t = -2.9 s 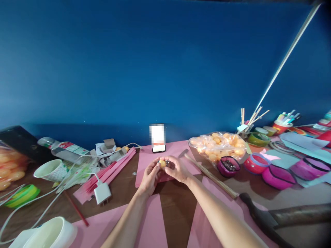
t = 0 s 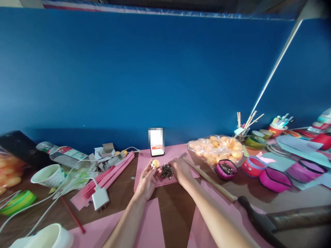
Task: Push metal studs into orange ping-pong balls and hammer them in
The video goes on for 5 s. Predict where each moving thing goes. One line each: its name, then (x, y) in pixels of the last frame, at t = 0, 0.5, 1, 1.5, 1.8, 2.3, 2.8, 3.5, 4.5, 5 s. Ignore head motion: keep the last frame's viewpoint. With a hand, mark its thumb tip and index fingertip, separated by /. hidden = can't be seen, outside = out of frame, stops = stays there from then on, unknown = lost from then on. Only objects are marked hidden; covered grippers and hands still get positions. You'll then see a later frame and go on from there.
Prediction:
right hand: (172, 166)/(170, 167) (173, 161)/(170, 162) (169, 161)/(167, 162) (166, 163)/(166, 164) (164, 165)/(163, 166) (163, 166)/(163, 167) stops

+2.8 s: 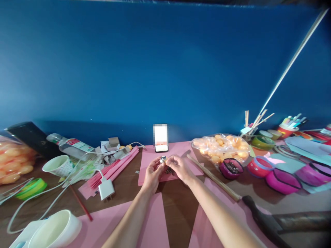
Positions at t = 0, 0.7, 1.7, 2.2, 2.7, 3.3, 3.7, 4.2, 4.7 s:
right hand: (167, 161)/(168, 163) (167, 162)/(168, 163) (168, 161)/(167, 164) (168, 161)/(168, 165) (168, 162)/(169, 165) (168, 163)/(168, 165) (168, 162)/(169, 163) (167, 161)/(167, 160) (175, 149)/(172, 147)

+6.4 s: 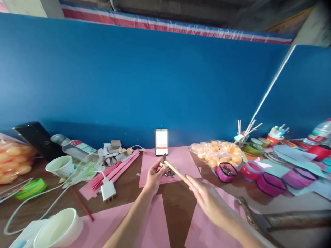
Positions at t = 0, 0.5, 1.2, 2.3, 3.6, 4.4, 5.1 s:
small hammer with light wooden handle: (183, 178) (185, 173) (185, 177) (186, 178) (191, 171) (187, 172) (186, 176)
right hand: (196, 188)/(187, 176) (196, 186)/(187, 173) (195, 187)/(187, 176) (195, 184)/(188, 176) (198, 179)/(191, 171) (197, 184)/(190, 173) (198, 189)/(188, 175)

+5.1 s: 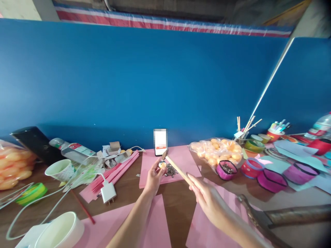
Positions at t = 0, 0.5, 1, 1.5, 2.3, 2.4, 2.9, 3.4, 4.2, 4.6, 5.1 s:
small hammer with light wooden handle: (184, 176) (182, 179) (183, 177) (184, 181) (185, 180) (184, 182) (185, 178) (186, 176) (204, 175) (207, 179) (207, 179)
left hand: (165, 167)/(161, 157) (166, 167)/(162, 161) (166, 168)/(162, 161) (167, 169)/(162, 160) (168, 168)/(165, 162) (168, 168)/(166, 162) (167, 168)/(165, 162) (166, 168)/(163, 160) (164, 167)/(159, 158) (160, 165)/(160, 159) (156, 163)/(157, 162)
right hand: (196, 188)/(186, 175) (195, 191)/(185, 177) (194, 191)/(186, 177) (196, 191)/(187, 178) (197, 192)/(188, 178) (197, 192)/(187, 179) (196, 191)/(188, 177) (198, 185)/(190, 175) (211, 180)/(202, 168) (179, 170)/(175, 161) (182, 165)/(176, 162)

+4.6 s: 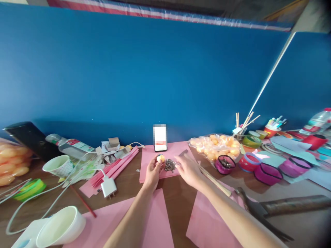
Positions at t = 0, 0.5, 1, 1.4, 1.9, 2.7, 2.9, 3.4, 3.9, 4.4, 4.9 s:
orange ping-pong ball with metal studs: (161, 159) (158, 159) (159, 160) (164, 161) (167, 162) stops
left hand: (160, 160)/(160, 154) (156, 158)/(157, 157) (157, 159)/(158, 153) (163, 161)/(161, 154) (167, 163)/(165, 155) (171, 167)/(167, 159) stops
right hand: (179, 164)/(175, 156) (181, 160)/(175, 158) (180, 163)/(177, 164) (177, 160)/(176, 161) (176, 159)/(175, 160) (173, 163)/(173, 165) stops

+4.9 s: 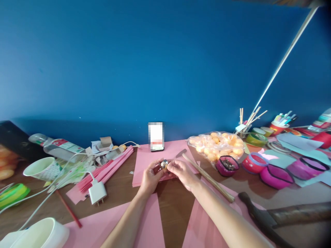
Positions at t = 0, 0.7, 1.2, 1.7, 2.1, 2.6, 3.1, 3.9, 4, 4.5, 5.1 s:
left hand: (166, 170)/(163, 159) (167, 172)/(164, 159) (167, 171)/(165, 161) (167, 172)/(166, 161) (167, 172)/(166, 161) (167, 172)/(166, 160) (167, 172)/(166, 160) (168, 171)/(167, 159) (168, 170)/(165, 158) (163, 165)/(163, 157) (161, 164)/(162, 157)
right hand: (169, 166)/(169, 168) (169, 166)/(169, 169) (168, 168)/(171, 170) (169, 168)/(171, 169) (168, 169)/(171, 169) (169, 168)/(171, 168) (169, 168)/(170, 164) (169, 166)/(168, 162) (169, 164)/(168, 161) (167, 166)/(166, 162) (168, 165)/(167, 159)

